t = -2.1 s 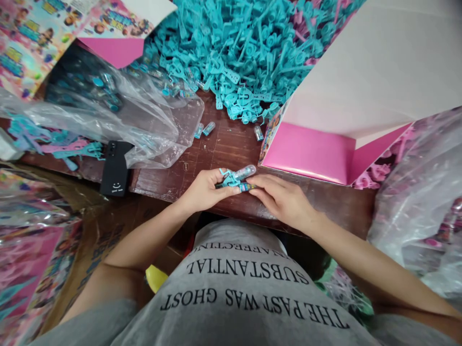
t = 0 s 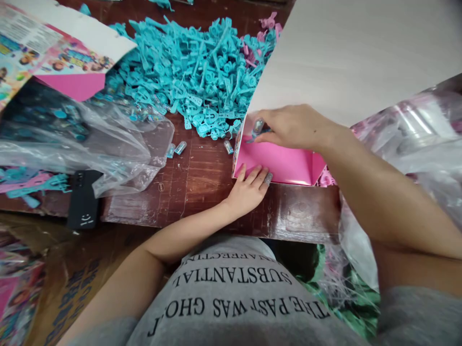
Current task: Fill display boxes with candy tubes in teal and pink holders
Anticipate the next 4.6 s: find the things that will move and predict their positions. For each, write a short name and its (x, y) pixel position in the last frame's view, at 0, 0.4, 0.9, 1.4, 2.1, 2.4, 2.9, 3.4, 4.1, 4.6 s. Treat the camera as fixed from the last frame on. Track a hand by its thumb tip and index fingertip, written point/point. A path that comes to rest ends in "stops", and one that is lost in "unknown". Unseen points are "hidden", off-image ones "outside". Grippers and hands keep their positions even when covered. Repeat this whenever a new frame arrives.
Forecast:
pink and white display box: (307, 106) (308, 106) (311, 106) (308, 103) (305, 107) (309, 99) (325, 97) (308, 94) (303, 105) (303, 105)
clear candy tube with teal cap: (259, 125) (269, 123) (252, 124) (256, 121) (263, 117) (264, 119) (263, 121) (262, 123) hidden hidden
clear candy tube with teal cap: (229, 147) (229, 147) (229, 147) (229, 147) (229, 147) (229, 147) hidden hidden hidden (199, 190)
clear candy tube with teal cap: (180, 147) (180, 147) (180, 147) (180, 147) (180, 147) (180, 147) (180, 147) (180, 147) (180, 147) (215, 163)
left hand: (261, 186)/(271, 177) (261, 186)/(271, 176) (262, 185)/(271, 176) (262, 185)/(272, 176) (263, 187)/(273, 177) (263, 186)/(272, 177) (264, 159)/(263, 143) (252, 115)/(249, 120) (159, 128)/(161, 135) (218, 151)/(225, 138)

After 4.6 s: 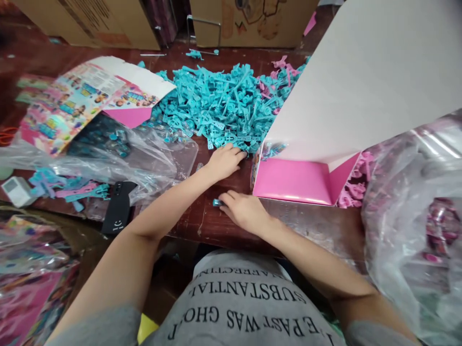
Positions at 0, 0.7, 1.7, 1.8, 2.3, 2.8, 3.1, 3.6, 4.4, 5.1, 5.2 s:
pink and white display box: (321, 125) (321, 125) (321, 125) (321, 125) (321, 125) (321, 125) (321, 125) (321, 125) (320, 130) (314, 134) (314, 134)
teal plastic holder: hidden (239, 190) (250, 202) (251, 201) (254, 204) (250, 207) (251, 208) (299, 181) (273, 159) stops
clear candy tube with teal cap: (217, 203) (282, 205) (263, 198) (260, 190) (263, 195) (263, 200) (264, 201) (319, 181) hidden hidden hidden
clear candy tube with teal cap: (234, 179) (306, 215) (302, 202) (301, 200) (275, 207) (269, 213) (267, 216) (321, 186) hidden hidden hidden
left hand: (236, 168)/(243, 156) (243, 199)/(244, 189) (255, 207)/(256, 207) (256, 205)/(256, 204) (267, 214)/(263, 208) (261, 217)/(258, 212) (258, 218)/(254, 214) (265, 207)/(261, 187) (273, 198)/(279, 192) (242, 141)/(245, 139) (240, 143)/(243, 140)
right hand: (223, 203)/(222, 199) (287, 212)/(283, 203) (289, 201)/(276, 193) (296, 201)/(285, 184) (271, 211)/(279, 202) (277, 212)/(274, 216) (277, 212)/(278, 222) (294, 190)/(284, 175) (271, 166)/(279, 162) (273, 159)/(276, 160) (275, 161)/(278, 157)

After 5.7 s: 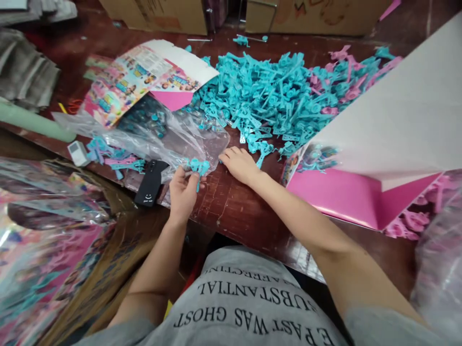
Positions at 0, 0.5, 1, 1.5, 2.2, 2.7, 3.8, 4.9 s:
pink and white display box: (368, 144) (368, 144) (368, 144) (368, 144) (368, 144) (368, 144) (389, 136) hidden
teal plastic holder: (198, 167) (200, 179) (239, 197) (255, 201) (268, 207) (268, 209) (314, 174) (317, 166)
clear candy tube with teal cap: (236, 170) (241, 182) (247, 198) (263, 202) (283, 201) (286, 205) hidden hidden
clear candy tube with teal cap: hidden hidden (257, 202) (283, 200) (292, 218) (292, 219) hidden hidden
left hand: (199, 171)/(197, 168) (199, 180)/(199, 185) (239, 198)/(241, 204) (252, 206)/(258, 203) (278, 220)/(277, 213) (278, 221)/(278, 214) (330, 135)/(327, 136) unknown
right hand: (227, 159)/(219, 157) (214, 136)/(216, 130) (254, 201)/(240, 194) (265, 204)/(267, 202) (290, 224)/(283, 213) (290, 231)/(290, 206) (321, 182)/(323, 178) (311, 172)/(331, 148)

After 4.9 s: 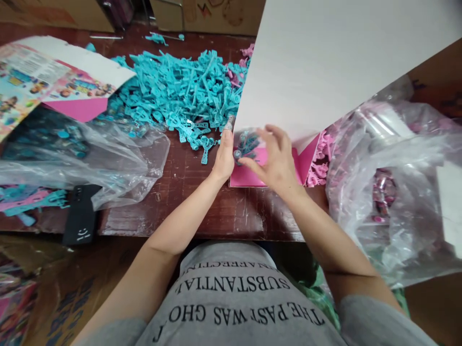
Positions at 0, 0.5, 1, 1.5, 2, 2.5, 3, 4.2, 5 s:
pink and white display box: hidden (292, 109) (279, 124) (279, 124) (279, 124) (279, 124) (279, 124) (279, 124) (282, 120)
teal plastic holder: (244, 150) (244, 156) (244, 162) (244, 162) (244, 162) (244, 162) (244, 162) (244, 162) hidden
teal plastic holder: hidden hidden hidden (143, 192) (171, 195) (198, 202) (210, 200) (266, 175) (244, 159)
clear candy tube with teal cap: hidden hidden hidden hidden (182, 188) (204, 201) (216, 189) (279, 175) hidden
clear candy tube with teal cap: hidden hidden hidden hidden hidden (214, 214) (237, 200) (281, 178) hidden
right hand: (239, 156)/(248, 132) (247, 148)/(248, 126) (152, 164)/(142, 136) (147, 146)/(141, 142) (183, 190)/(179, 183) (202, 203)/(201, 203) (234, 202)/(235, 197) (264, 184)/(261, 172) (243, 173)/(243, 160)

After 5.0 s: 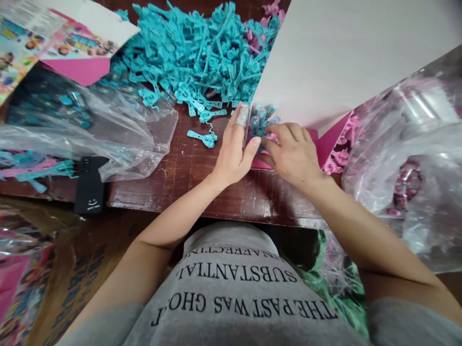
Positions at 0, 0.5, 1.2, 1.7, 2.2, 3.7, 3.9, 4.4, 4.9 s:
pink and white display box: (307, 94) (314, 91) (322, 85) (305, 96) stops
teal plastic holder: (258, 137) (267, 133) (267, 131) hidden hidden hidden hidden hidden hidden
teal plastic holder: (206, 139) (206, 139) (206, 139) (185, 151) (162, 163) (210, 187) (214, 188) (228, 189) (275, 163)
clear candy tube with teal cap: hidden hidden hidden hidden hidden (218, 177) (224, 178) (240, 183) (290, 161)
clear candy tube with teal cap: hidden hidden hidden hidden hidden (235, 187) (230, 192) (243, 193) (291, 165)
left hand: (256, 142)/(253, 114) (261, 130)/(271, 116) (264, 130)/(269, 113) (198, 160)/(205, 153) (161, 167)/(158, 167) (216, 196)/(214, 191) (223, 197)/(220, 193) (231, 195)/(230, 190) (240, 173)/(234, 148)
right hand: (256, 152)/(257, 138) (254, 158)/(274, 112) (260, 150)/(270, 111) (165, 121)/(156, 97) (172, 96)/(166, 93) (233, 191)/(228, 171) (229, 198)/(225, 191) (247, 191)/(249, 198) (277, 172)/(273, 164)

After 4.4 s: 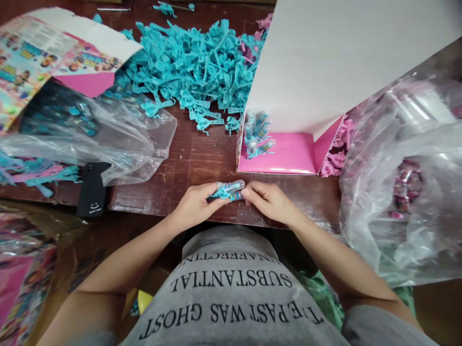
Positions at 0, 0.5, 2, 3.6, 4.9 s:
teal plastic holder: (224, 192) (271, 166) (248, 156) (249, 160) (249, 160)
clear candy tube with teal cap: (235, 185) (282, 164) hidden hidden hidden
clear candy tube with teal cap: (238, 196) (284, 168) hidden hidden hidden
left hand: (227, 198)/(226, 193) (235, 176)/(229, 152) (202, 106)/(201, 87) (151, 100)/(147, 96) (172, 134)/(161, 130)
right hand: (241, 194)/(244, 201) (270, 175)/(266, 167) (256, 158)/(253, 158) unknown

